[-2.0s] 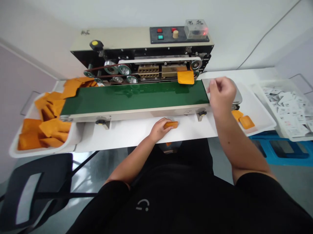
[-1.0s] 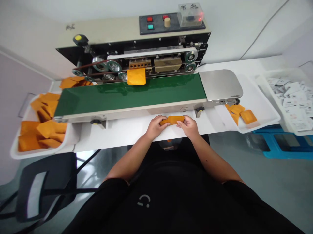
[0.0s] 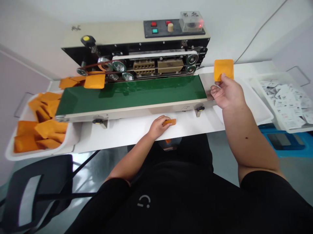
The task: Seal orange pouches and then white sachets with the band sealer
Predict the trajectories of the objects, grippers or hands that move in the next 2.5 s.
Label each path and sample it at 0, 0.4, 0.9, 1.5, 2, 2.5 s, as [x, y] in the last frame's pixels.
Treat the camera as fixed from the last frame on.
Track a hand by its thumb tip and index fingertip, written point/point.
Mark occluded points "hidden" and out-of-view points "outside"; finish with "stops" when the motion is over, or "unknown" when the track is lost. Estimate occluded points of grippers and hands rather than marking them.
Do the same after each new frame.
orange pouch: [224, 70] [204, 69] [180, 72] stops
orange pouch: [170, 122] [170, 122] [170, 123] [169, 121] [195, 110] [206, 71]
left hand: [170, 124]/[170, 122] [170, 124]/[170, 122] [171, 124]/[170, 121] [170, 123]/[167, 116] stops
right hand: [222, 74]/[221, 76] [206, 74]/[204, 75] [189, 80]/[185, 87] [174, 124]/[174, 123] [198, 112]/[201, 113] [213, 75]/[214, 73]

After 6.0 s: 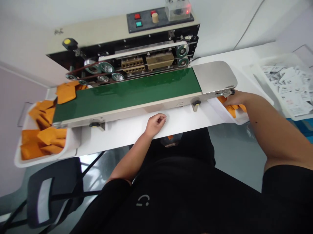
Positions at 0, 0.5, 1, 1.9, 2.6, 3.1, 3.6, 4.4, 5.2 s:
stack of orange pouches: hidden hidden [271, 74] [167, 117] [165, 115] [166, 116] stops
orange pouch: hidden hidden hidden [182, 115] [188, 114] [195, 97] [201, 64] [178, 66] [146, 73]

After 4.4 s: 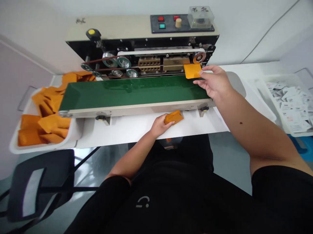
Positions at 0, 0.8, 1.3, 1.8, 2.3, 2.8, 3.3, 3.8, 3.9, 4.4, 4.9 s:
orange pouch: [193, 71] [160, 73] [160, 73] [160, 73] [160, 73] [160, 73] hidden hidden hidden hidden hidden
orange pouch: hidden hidden [185, 112] [187, 117] [207, 117] [218, 79] [213, 68] [193, 70] [189, 70] stops
right hand: [199, 73]/[204, 70] [182, 120]/[181, 123] [188, 118]/[187, 116] [187, 120]/[186, 117] [206, 117]/[208, 103] [218, 85]/[223, 78] [212, 72]/[217, 66] [200, 70]/[204, 69] [203, 75]/[207, 73] [181, 123]/[181, 118] [189, 118]/[188, 119]

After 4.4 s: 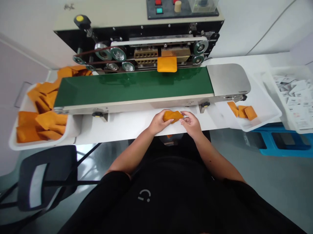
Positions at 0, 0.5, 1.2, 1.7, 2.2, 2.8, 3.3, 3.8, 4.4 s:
orange pouch: hidden [184, 112] [189, 112] [197, 124] [218, 78] [209, 59] [189, 61] stops
left hand: [174, 120]/[172, 113] [174, 120]/[170, 118] [174, 120]/[171, 117] [174, 120]/[170, 119] [174, 120]/[170, 119] [174, 120]/[170, 120] [173, 120]/[170, 120] [174, 119]/[171, 116] [173, 119]/[171, 117]
right hand: [180, 120]/[181, 114] [188, 114]/[188, 115] [188, 117]/[191, 110] [200, 124]/[198, 121] [218, 79]/[220, 80] [213, 64]/[216, 59] [209, 60]/[215, 59] [175, 120]/[176, 116] [181, 115]/[182, 115]

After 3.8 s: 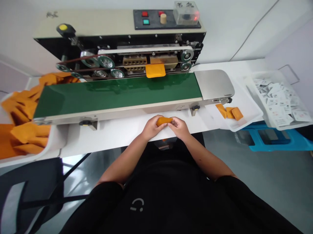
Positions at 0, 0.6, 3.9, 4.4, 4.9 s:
stack of orange pouches: [164, 121] [170, 116] [106, 74] stops
stack of orange pouches: [230, 112] [230, 112] hidden [229, 112] [191, 123]
right hand: [168, 124]/[169, 120] [174, 119]/[175, 119] unknown

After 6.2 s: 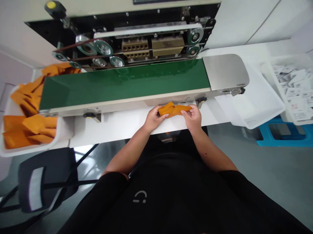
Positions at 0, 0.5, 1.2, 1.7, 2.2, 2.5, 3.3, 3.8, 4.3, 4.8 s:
orange pouch: [182, 109] [223, 48] [194, 49] [17, 62] [17, 62] [17, 62] [17, 62] [17, 62] [17, 62] hidden
orange pouch: hidden hidden hidden hidden hidden [176, 109] [219, 56] [198, 53] [173, 54] [173, 54]
left hand: [168, 115]/[165, 110] [168, 115]/[166, 109] [169, 115]/[166, 111] [169, 115]/[166, 110] [169, 116]/[166, 110] [170, 117]/[165, 114] [169, 116]/[165, 114] [169, 116]/[166, 115] [169, 116]/[164, 115] [170, 117]/[162, 117]
right hand: [181, 110]/[185, 108] [222, 60]/[223, 55] [201, 57]/[201, 54] [182, 108]/[183, 104] [174, 115]/[175, 110] [178, 111]/[180, 111] [225, 61]/[227, 54] [202, 56]/[203, 50] [196, 92]/[195, 92] [175, 116]/[175, 118]

